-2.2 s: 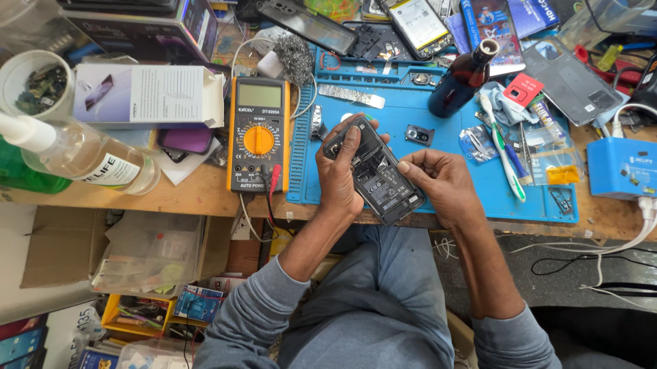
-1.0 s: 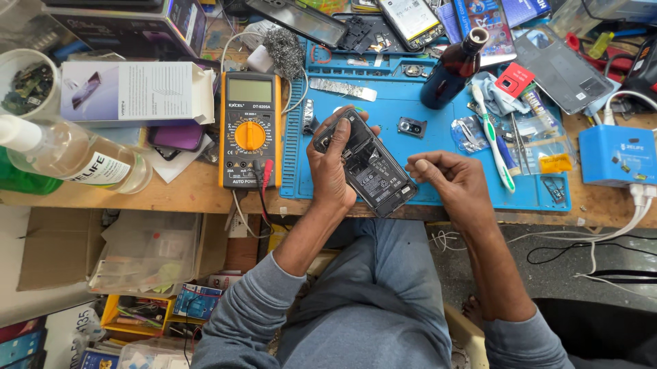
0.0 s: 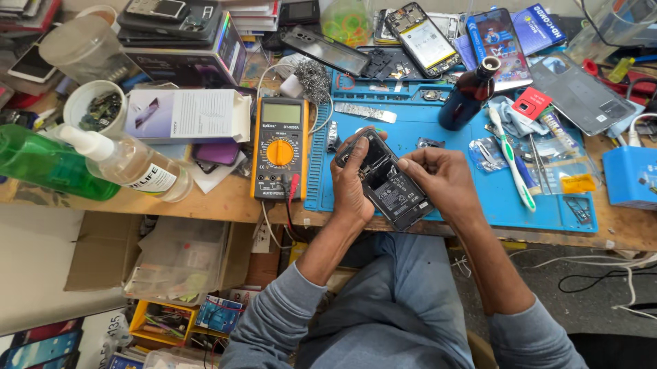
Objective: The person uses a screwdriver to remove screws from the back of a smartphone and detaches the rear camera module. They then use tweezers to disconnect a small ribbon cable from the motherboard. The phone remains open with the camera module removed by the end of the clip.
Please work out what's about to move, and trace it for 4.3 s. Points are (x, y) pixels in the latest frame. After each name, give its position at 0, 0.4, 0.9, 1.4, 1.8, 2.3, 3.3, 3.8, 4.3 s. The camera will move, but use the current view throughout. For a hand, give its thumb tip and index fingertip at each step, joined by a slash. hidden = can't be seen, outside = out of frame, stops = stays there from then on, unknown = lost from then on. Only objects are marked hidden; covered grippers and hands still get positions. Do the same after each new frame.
left hand: (366, 140)/(370, 130) (372, 142)/(378, 133) (369, 142)/(374, 133) (372, 144)/(377, 136) (371, 144)/(377, 136) (371, 142)/(379, 134) (377, 144)/(383, 136) (374, 142)/(375, 142) (372, 143)/(373, 140)
right hand: (402, 164)/(399, 165) (393, 146)/(411, 167) (393, 148)/(402, 166) (398, 156)/(402, 167) (392, 148)/(406, 168) (396, 151)/(407, 167) (400, 128)/(410, 156) (387, 134)/(387, 137) (389, 148)/(380, 139)

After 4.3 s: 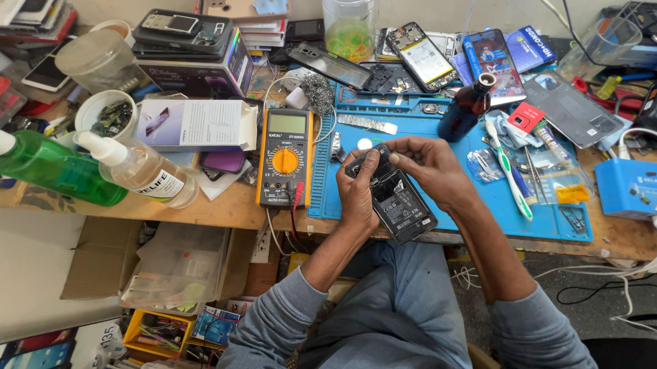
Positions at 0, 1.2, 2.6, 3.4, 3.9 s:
left hand: (374, 153)/(375, 151) (383, 154)/(383, 158) (367, 156)/(368, 157) (356, 157)/(357, 160) (359, 160)/(359, 162)
right hand: (391, 159)/(382, 150) (389, 131)/(400, 154) (419, 201)/(413, 195) (427, 211)/(415, 202) (424, 207)/(414, 203)

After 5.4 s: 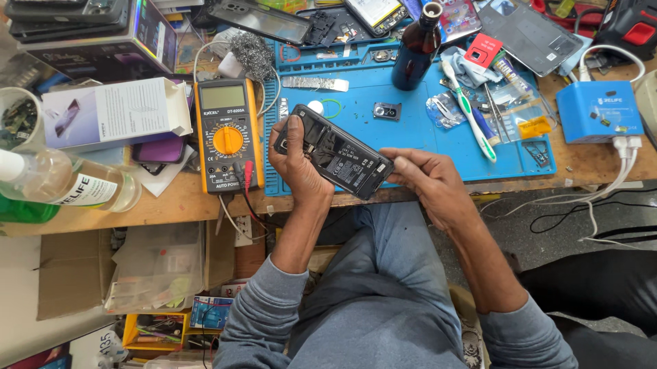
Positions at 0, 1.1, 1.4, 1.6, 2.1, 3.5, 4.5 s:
opened black smartphone: (334, 152) (350, 144) (364, 183) (368, 187) (373, 194) (371, 183) (369, 184)
left hand: (294, 121)/(293, 121) (260, 190)/(306, 114) (306, 165)/(375, 144) (345, 175)/(375, 140) (348, 183)/(378, 147) (355, 158)/(373, 125) (352, 158)/(370, 125)
right hand: (394, 166)/(382, 153) (408, 146)/(405, 125) (406, 136)/(393, 131) (394, 132)/(386, 144) (412, 153)/(392, 144) (409, 143)/(403, 137) (414, 143)/(405, 134)

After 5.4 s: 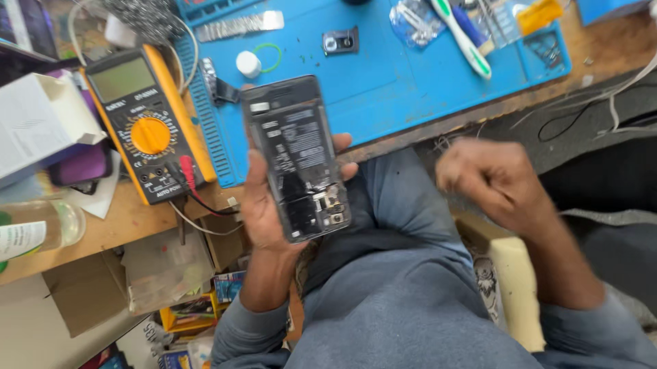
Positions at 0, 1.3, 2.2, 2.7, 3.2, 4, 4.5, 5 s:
opened black smartphone: (296, 159) (355, 140) (356, 137) (358, 141) (354, 140) (359, 139) (363, 136) (366, 138)
left hand: (250, 150)/(308, 121) (328, 92)/(362, 44) (330, 89)/(365, 45) (339, 96)/(370, 58) (324, 91)/(360, 46) (335, 94)/(365, 50) (334, 92)/(363, 45) (345, 97)/(375, 53)
right hand: (448, 169)/(456, 186) (390, 70)/(377, 65) (384, 67)/(378, 68) (356, 60)/(381, 75) (390, 73)/(370, 66) (375, 65)/(380, 75) (386, 68)/(376, 65) (377, 13)/(378, 47)

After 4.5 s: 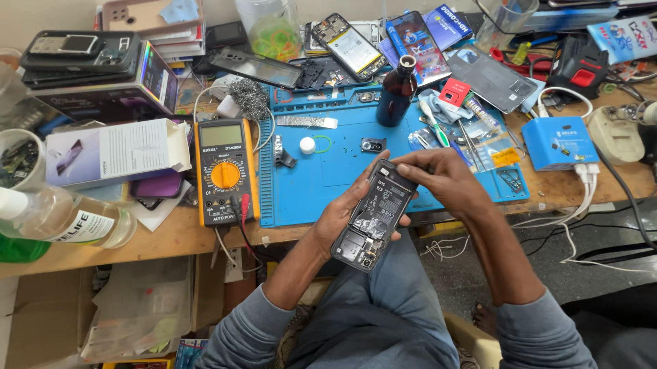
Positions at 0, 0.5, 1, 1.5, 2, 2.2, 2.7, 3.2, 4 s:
opened black smartphone: (375, 215) (376, 218) (315, 171) (335, 195) (344, 197) (348, 199) (363, 194) (348, 202) (390, 193)
metal tweezers: (468, 144) (468, 144) (468, 144) (468, 144) (503, 149) (536, 146) (521, 166) (527, 160) (480, 120)
clear plastic bag with yellow label: (498, 148) (498, 148) (498, 148) (498, 148) (508, 154) (511, 125) (491, 140) (488, 146) (452, 128)
left hand: (361, 178)/(385, 153) (368, 183)/(392, 159) (311, 190)/(301, 142) (341, 175)/(348, 154) (363, 188)/(375, 152) (366, 206)/(371, 154) (367, 217)/(365, 156) (354, 181)/(365, 139) (389, 173)/(393, 148)
right hand: (399, 171)/(391, 168) (398, 136)/(394, 157) (460, 165)/(451, 151) (489, 160)/(489, 148) (515, 160)/(519, 129) (523, 149)/(540, 126) (509, 183)/(551, 133) (529, 175)/(529, 132) (469, 128)/(490, 124)

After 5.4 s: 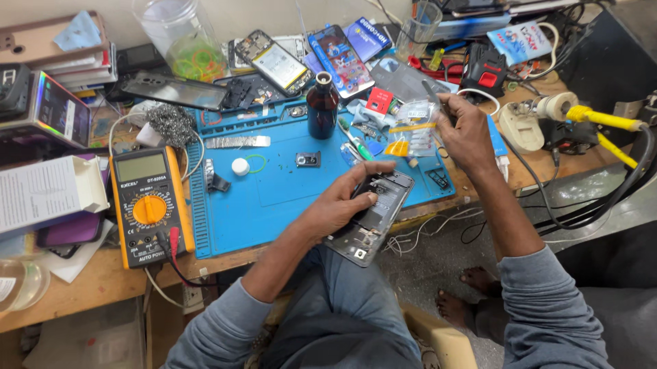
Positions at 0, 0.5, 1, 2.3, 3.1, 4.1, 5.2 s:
opened black smartphone: (368, 216) (393, 204) (367, 197) (290, 203) (292, 201) (295, 203) (296, 205)
metal tweezers: (435, 100) (412, 112) (505, 138) (397, 185) (386, 191) stops
clear plastic bag with yellow label: (414, 130) (403, 140) stops
left hand: (376, 199)/(390, 162) (404, 189)/(399, 149) (367, 187)/(342, 127) (292, 197)/(284, 172) (296, 192)/(285, 169) (300, 194)/(290, 173) (303, 196)/(293, 175)
right hand: (433, 117)/(429, 102) (427, 124)/(424, 108) (509, 130)/(506, 124) (383, 188)/(390, 169) (325, 219)/(320, 212) (323, 211)/(320, 213) (321, 200)/(325, 222)

